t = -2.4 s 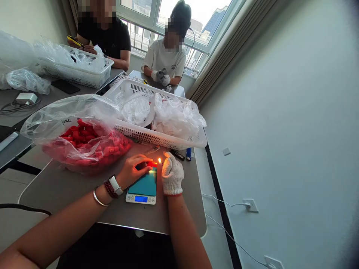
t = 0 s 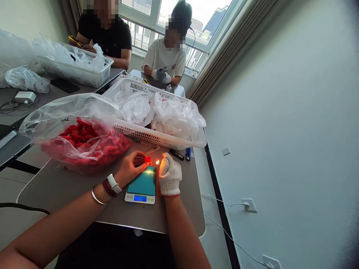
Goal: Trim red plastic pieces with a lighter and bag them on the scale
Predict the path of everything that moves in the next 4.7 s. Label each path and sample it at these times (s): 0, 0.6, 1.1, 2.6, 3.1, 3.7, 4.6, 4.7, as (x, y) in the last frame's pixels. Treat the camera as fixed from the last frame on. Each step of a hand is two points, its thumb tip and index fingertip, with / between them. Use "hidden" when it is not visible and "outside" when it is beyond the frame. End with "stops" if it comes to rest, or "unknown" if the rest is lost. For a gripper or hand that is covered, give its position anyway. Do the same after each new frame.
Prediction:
red plastic piece: (148, 160) (148, 160) (147, 159) (144, 156) (146, 159) (146, 160) (146, 165) (146, 167)
translucent green lighter: (161, 164) (160, 164) (159, 165) hidden hidden (169, 168) stops
left hand: (149, 164)/(147, 158) (150, 163)/(144, 163) (150, 162)/(143, 163) (148, 159)/(145, 155) (148, 162)/(147, 160) (148, 162)/(146, 160) (147, 161)/(144, 170) (147, 161)/(143, 171)
right hand: (165, 160)/(163, 155) (162, 160)/(161, 155) (161, 162)/(159, 158) (163, 160)/(164, 154) (153, 169)/(149, 165) (152, 169)/(147, 165) (149, 170)/(148, 170) (150, 171)/(146, 170)

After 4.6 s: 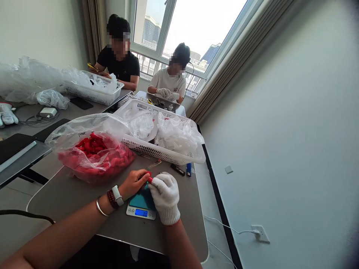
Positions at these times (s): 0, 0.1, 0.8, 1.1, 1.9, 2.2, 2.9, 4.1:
left hand: (151, 174)/(147, 183) (151, 174)/(146, 184) (151, 175)/(152, 175) (150, 172)/(147, 179) (152, 176)/(149, 181) (151, 176)/(153, 178) (152, 178)/(155, 177) (151, 176)/(148, 184)

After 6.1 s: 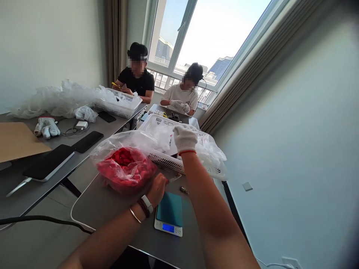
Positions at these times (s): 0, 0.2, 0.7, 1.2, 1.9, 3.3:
red plastic piece: (167, 181) (164, 179) (187, 178) (184, 178) hidden hidden
small white plastic bag: (167, 139) (173, 136) (186, 150) (201, 183) (225, 239) (199, 222)
left hand: (163, 176)/(165, 186) (165, 176)/(167, 181) (185, 179)/(185, 177) (185, 181)/(183, 173) (210, 206)/(211, 168) (191, 206)/(189, 175)
right hand: (171, 132)/(172, 134) (183, 124)/(182, 127) (194, 133)/(191, 139) (230, 197)/(220, 202) (257, 217)/(236, 215) (219, 202)/(210, 199)

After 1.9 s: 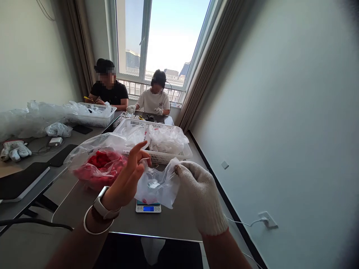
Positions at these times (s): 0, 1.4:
left hand: (143, 164)/(146, 142) (151, 179)/(146, 156)
right hand: (178, 165)/(171, 170) (167, 169)/(163, 169)

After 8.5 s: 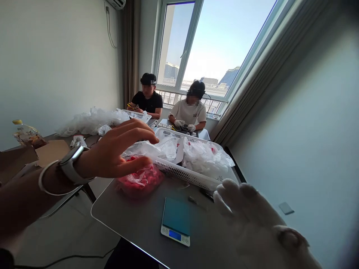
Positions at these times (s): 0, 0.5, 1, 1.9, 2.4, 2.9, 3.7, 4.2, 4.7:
translucent green lighter: (197, 203) (197, 203) (197, 203) (197, 203) (197, 203) (197, 203) (197, 203) (202, 195) (204, 206)
left hand: (120, 125)/(122, 124) (145, 170)/(145, 173) outside (134, 163)/(137, 165) (146, 165)/(141, 162) (144, 165)/(147, 159) (177, 203)/(183, 200) (180, 199)/(178, 195) (176, 192)/(177, 195)
right hand: (244, 233)/(248, 190) (214, 201)/(204, 189) (189, 213)/(182, 201) (208, 220)/(202, 208) unknown

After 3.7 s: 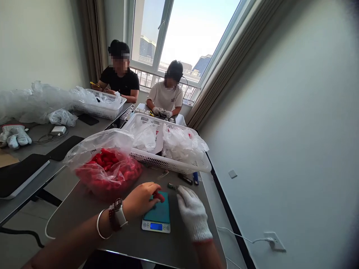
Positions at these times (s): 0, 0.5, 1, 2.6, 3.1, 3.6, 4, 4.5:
translucent green lighter: (173, 187) (179, 181) (182, 191) (176, 182) (176, 183) (176, 185) (173, 188) (169, 188)
red plastic piece: (159, 197) (159, 200) (159, 202) (157, 191) (156, 186) (156, 182) (158, 187) (161, 188)
left hand: (158, 197)/(163, 193) (160, 192)/(158, 187) (155, 185)/(157, 188) (158, 191)/(159, 188) (156, 187)/(159, 184) (156, 185)/(158, 180) (158, 191)/(158, 181) (160, 191)/(160, 186)
right hand: (190, 188)/(187, 184) (185, 178)/(177, 183) (193, 189)/(182, 187) (179, 174)/(178, 171) unknown

